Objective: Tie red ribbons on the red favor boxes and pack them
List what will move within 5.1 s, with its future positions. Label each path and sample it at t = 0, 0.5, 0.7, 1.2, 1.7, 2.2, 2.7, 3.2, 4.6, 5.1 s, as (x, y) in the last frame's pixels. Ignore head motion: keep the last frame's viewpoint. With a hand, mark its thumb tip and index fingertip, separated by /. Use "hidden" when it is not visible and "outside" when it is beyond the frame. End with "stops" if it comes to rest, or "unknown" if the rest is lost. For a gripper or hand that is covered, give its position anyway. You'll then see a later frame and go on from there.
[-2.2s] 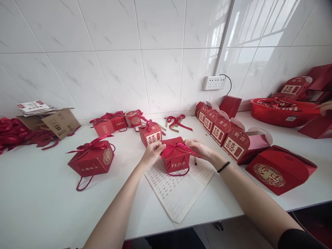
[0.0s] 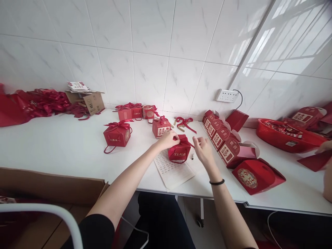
red favor box with ribbon bow: (179, 149) (180, 150) (179, 150) (179, 148) (181, 148) (185, 139) (199, 172) (216, 199) (227, 227) (228, 233)
left hand: (179, 141)/(179, 142) (179, 141)/(179, 143) (178, 136)/(177, 135) (171, 136)/(172, 141) (172, 133)/(172, 141) (182, 144)/(184, 145) (206, 208)/(215, 219) outside unknown
right hand: (190, 139)/(191, 145) (191, 147)/(195, 154) (190, 137)/(194, 141) (187, 136)/(190, 144) (191, 138)/(193, 135) (184, 151)/(198, 123) (201, 185)/(250, 153) (213, 212)/(293, 190) unknown

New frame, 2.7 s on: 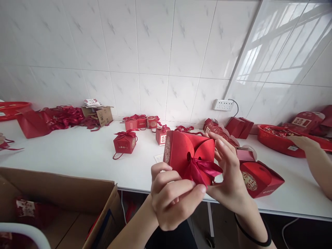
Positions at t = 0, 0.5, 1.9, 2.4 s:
red favor box with ribbon bow: (190, 159) (199, 173) (205, 188) (205, 190)
left hand: (194, 183)/(201, 190) (206, 207)/(217, 221) (210, 226)/outside (208, 224)/outside
right hand: (194, 173)/(218, 140) (202, 190)/(236, 156) (208, 204)/(250, 175) (208, 207)/(251, 176)

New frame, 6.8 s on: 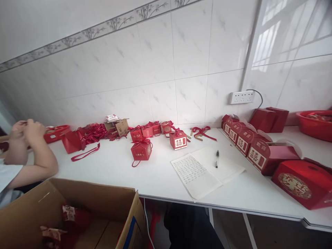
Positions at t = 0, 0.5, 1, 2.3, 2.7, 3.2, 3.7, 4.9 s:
red favor box with ribbon bow: (141, 150) (141, 150) (143, 149) (194, 143) (193, 146) (197, 149) stops

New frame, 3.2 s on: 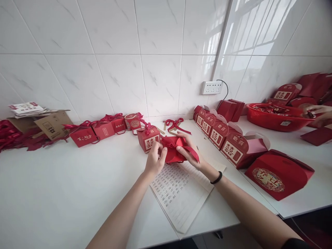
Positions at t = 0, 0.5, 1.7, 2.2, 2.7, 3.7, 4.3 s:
red favor box with ribbon bow: (173, 149) (176, 149) (175, 150) (174, 152) (150, 164) (150, 202) (154, 201)
left hand: (165, 147)/(162, 151) (169, 152)/(163, 154) (154, 170)/(148, 170) (167, 163)/(162, 165) (114, 125)/(116, 130) (86, 127)/(104, 125) (143, 215)/(130, 206)
right hand: (178, 145)/(177, 135) (183, 136)/(182, 134) (183, 135)/(183, 139) (182, 136)/(181, 141) (197, 116)/(199, 122) (147, 107)/(159, 114) (167, 208)/(180, 196)

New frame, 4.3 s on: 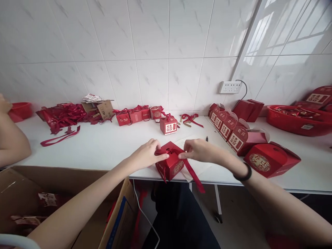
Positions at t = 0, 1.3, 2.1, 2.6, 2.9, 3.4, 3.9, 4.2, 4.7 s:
left hand: (167, 154)/(159, 152) (158, 157)/(154, 159) (156, 151)/(152, 158) (155, 159)/(148, 167) (155, 161)/(146, 168) (155, 165)/(146, 170) (155, 157)/(149, 165) (160, 155)/(155, 163) (156, 158)/(152, 165)
right hand: (180, 155)/(187, 153) (181, 152)/(189, 159) (189, 150)/(195, 162) (188, 164)/(194, 173) (187, 164)/(192, 172) (189, 162)/(193, 170) (177, 150)/(174, 153) (170, 153)/(165, 156) (184, 142)/(189, 151)

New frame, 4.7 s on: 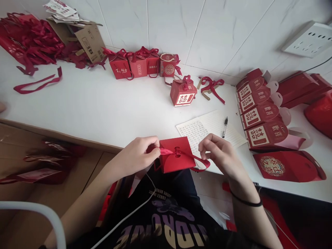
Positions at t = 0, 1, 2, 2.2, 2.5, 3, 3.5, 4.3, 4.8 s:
left hand: (160, 149)/(155, 157) (162, 150)/(154, 157) (169, 147)/(166, 157) (174, 141)/(178, 148) (171, 137)/(170, 139) (172, 150)/(174, 151) (171, 142)/(174, 153) (161, 140)/(168, 151) (164, 152)/(162, 158)
right hand: (203, 140)/(204, 149) (196, 155)/(203, 162) (175, 147)/(173, 143) (175, 148)/(172, 149) (175, 147)/(180, 146) (177, 146)/(178, 146) (180, 146)/(178, 145) (193, 149)/(185, 152) (186, 149)/(196, 164)

